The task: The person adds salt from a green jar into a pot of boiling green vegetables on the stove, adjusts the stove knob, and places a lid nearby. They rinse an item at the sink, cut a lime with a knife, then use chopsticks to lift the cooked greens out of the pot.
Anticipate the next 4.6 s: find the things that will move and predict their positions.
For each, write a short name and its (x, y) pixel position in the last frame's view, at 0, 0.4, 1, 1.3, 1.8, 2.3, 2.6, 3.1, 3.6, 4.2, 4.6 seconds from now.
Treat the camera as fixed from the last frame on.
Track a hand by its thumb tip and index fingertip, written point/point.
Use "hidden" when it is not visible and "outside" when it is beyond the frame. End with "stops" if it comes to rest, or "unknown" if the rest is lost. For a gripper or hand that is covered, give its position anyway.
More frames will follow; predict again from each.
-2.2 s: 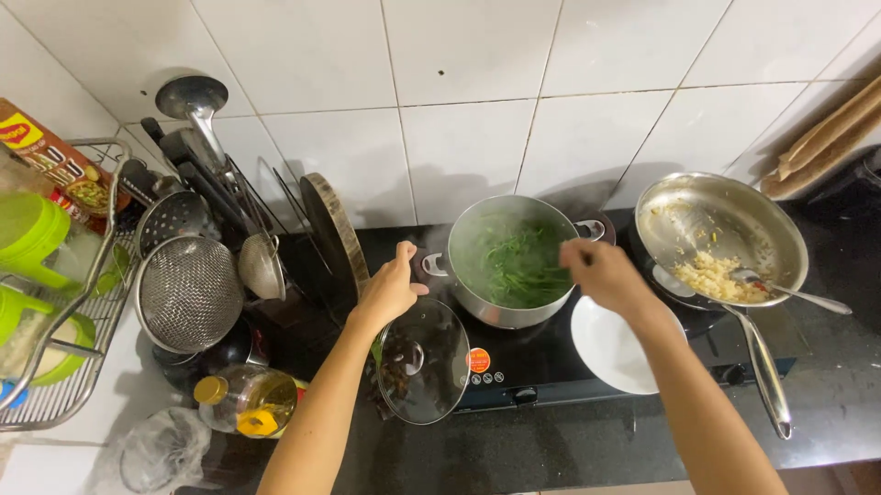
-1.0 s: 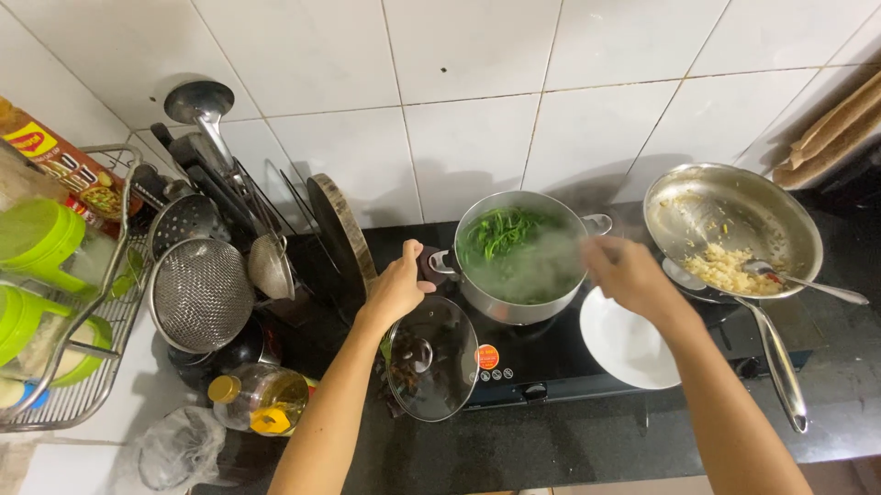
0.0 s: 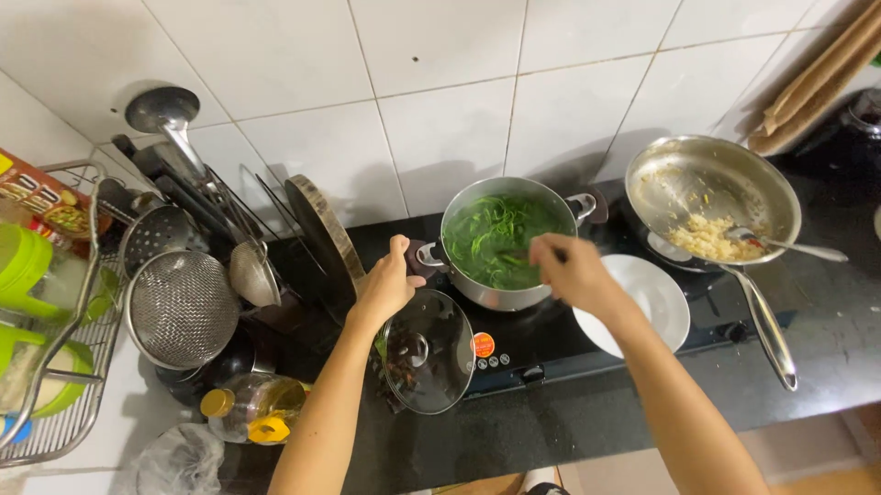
pair of black chopsticks: (526, 257) (565, 275) (652, 301) (856, 301) outside (856, 299) (778, 285) (775, 276) (761, 283) stops
left hand: (423, 280)/(404, 244) (428, 279)/(410, 240) (641, 342)/(615, 334) outside/(869, 332) outside (875, 327)/(866, 311) (806, 303)/(796, 294) (793, 291)/(790, 286) outside outside outside
right hand: (531, 250)/(532, 268) (585, 290)/(574, 303) (704, 362)/(682, 369) outside outside (811, 362)/(797, 344) (763, 336)/(746, 325) (782, 335)/(761, 331) outside outside outside

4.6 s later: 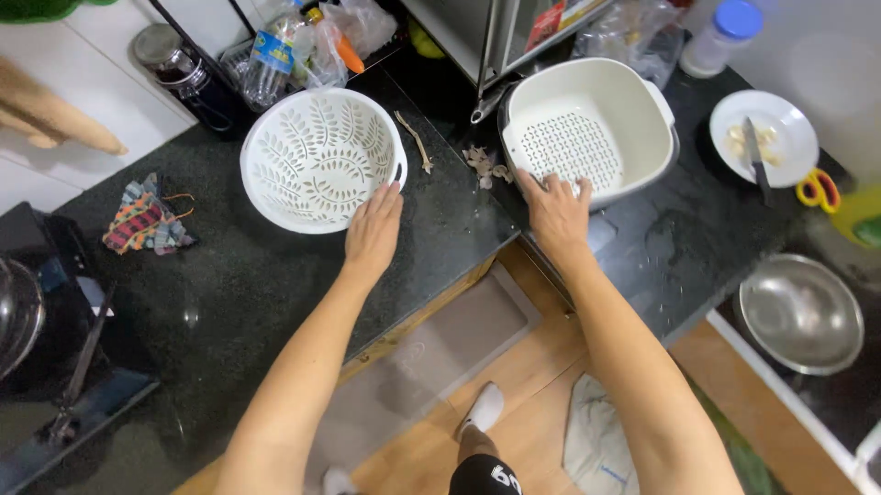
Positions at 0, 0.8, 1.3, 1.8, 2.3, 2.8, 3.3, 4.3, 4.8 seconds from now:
square white strainer basin: (588, 133) (621, 128) stops
dry garlic stalk: (414, 140) (414, 140) (419, 126) (425, 132) (504, 100) outside outside outside outside
pile of garlic peels: (486, 166) (486, 166) (459, 154) hidden hidden hidden hidden hidden hidden
left hand: (392, 214)/(398, 193) (446, 172)/(431, 149) (431, 162)/(427, 148) (434, 159)/(427, 156) (503, 147)/(498, 131) (843, 273)/(840, 259) outside outside outside
right hand: (539, 194)/(521, 165) (486, 191)/(514, 156) (446, 161)/(464, 128) (447, 167)/(461, 168) (514, 138)/(504, 158) outside/(869, 315) outside outside outside

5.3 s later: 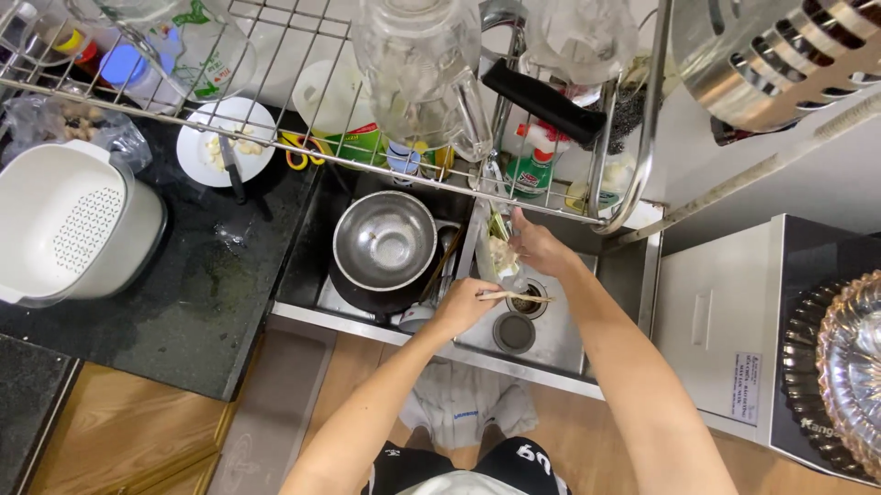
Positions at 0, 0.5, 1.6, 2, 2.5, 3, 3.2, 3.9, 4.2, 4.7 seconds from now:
dry garlic stalk: (515, 296) (497, 272) hidden hidden hidden hidden hidden hidden hidden hidden
clear plastic bag of scraps: (498, 247) (499, 242) (502, 232) (504, 254) (501, 224) stops
left hand: (499, 299)/(502, 293) (503, 286)/(489, 273) (539, 248)/(541, 242) (499, 236)/(506, 221) (385, 266)/(378, 273) outside outside outside outside outside
right hand: (519, 208)/(514, 222) (537, 222)/(516, 228) (551, 222)/(530, 217) (569, 232)/(549, 239) (429, 231)/(415, 240) (80, 449)/(80, 447) (33, 490)/(37, 476) (16, 334)/(6, 308) (6, 330)/outside (11, 345)/outside

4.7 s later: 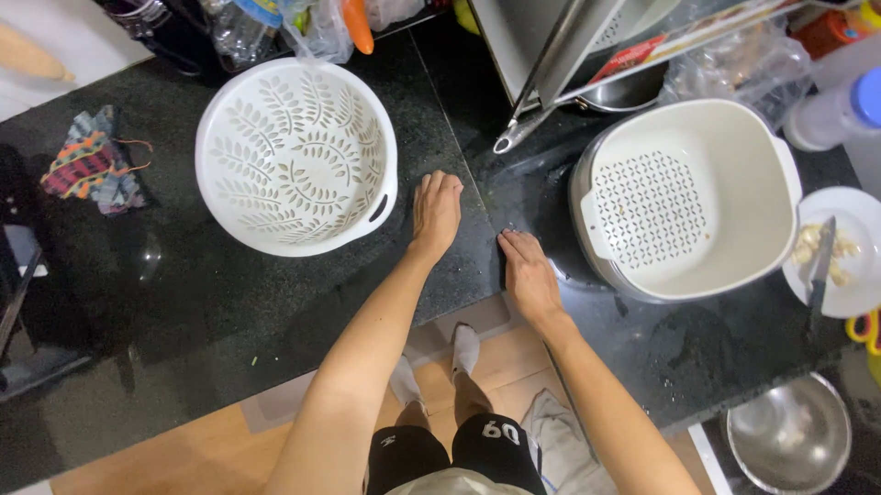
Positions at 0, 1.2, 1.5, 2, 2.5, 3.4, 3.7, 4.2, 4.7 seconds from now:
left hand: (460, 187)/(459, 187) (502, 248)/(503, 244) (502, 256)/(504, 255) (504, 275)/(505, 272) (522, 286)/(523, 283) outside outside outside outside
right hand: (509, 256)/(504, 237) (545, 268)/(542, 250) (546, 279)/(547, 262) (549, 296)/(548, 277) (567, 330)/(568, 309) outside outside outside outside

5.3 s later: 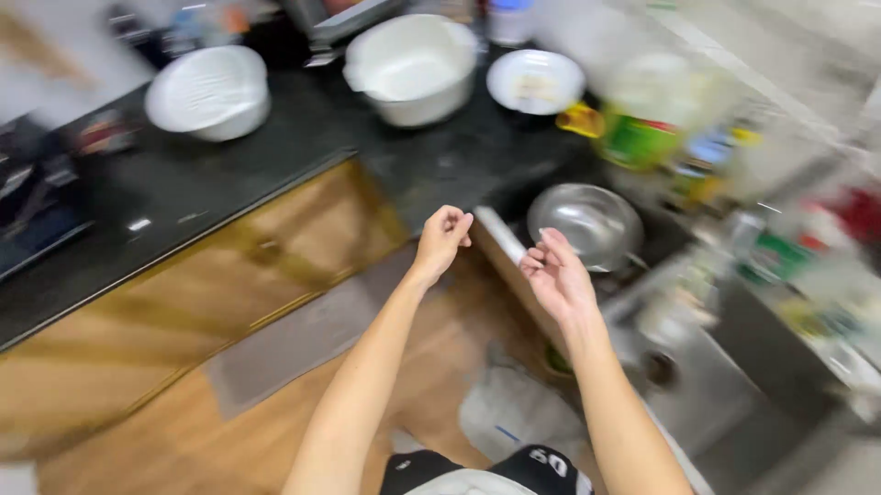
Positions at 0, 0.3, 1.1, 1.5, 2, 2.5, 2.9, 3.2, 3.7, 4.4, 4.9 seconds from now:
left hand: (470, 218)/(466, 221) (214, 235)/(220, 226) (13, 86)/(27, 86) outside outside outside outside outside outside outside outside
right hand: (550, 237)/(549, 233) (266, 228)/(271, 204) (79, 81)/(74, 76) (69, 12)/(65, 1) outside (40, 74)/(43, 63) outside outside outside outside outside

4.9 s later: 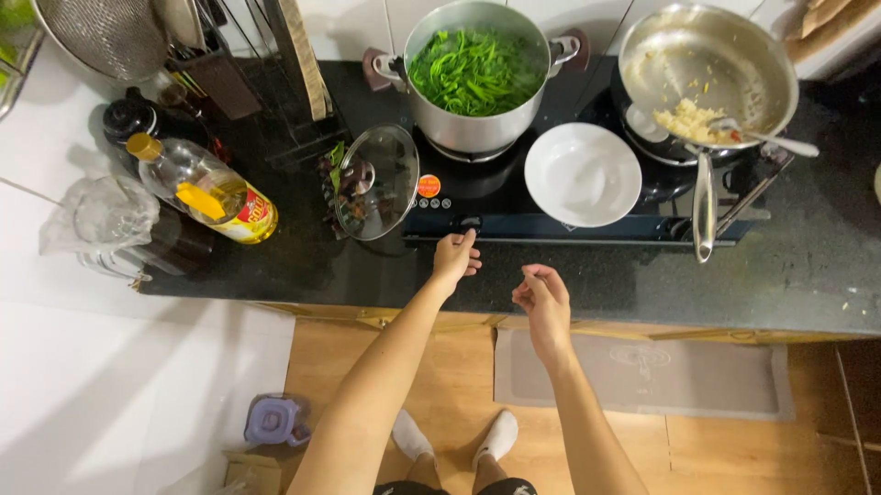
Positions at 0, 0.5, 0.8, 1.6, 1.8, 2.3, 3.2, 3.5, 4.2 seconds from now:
left hand: (474, 232)/(469, 242) (473, 228)/(470, 242) (473, 227)/(471, 243) (547, 224)/(535, 226) (617, 223)/(605, 223) (852, 326)/(812, 331) outside outside outside
right hand: (532, 274)/(527, 271) (542, 259)/(535, 255) (540, 260)/(535, 256) (576, 254)/(571, 250) (652, 259)/(646, 252) outside outside outside outside

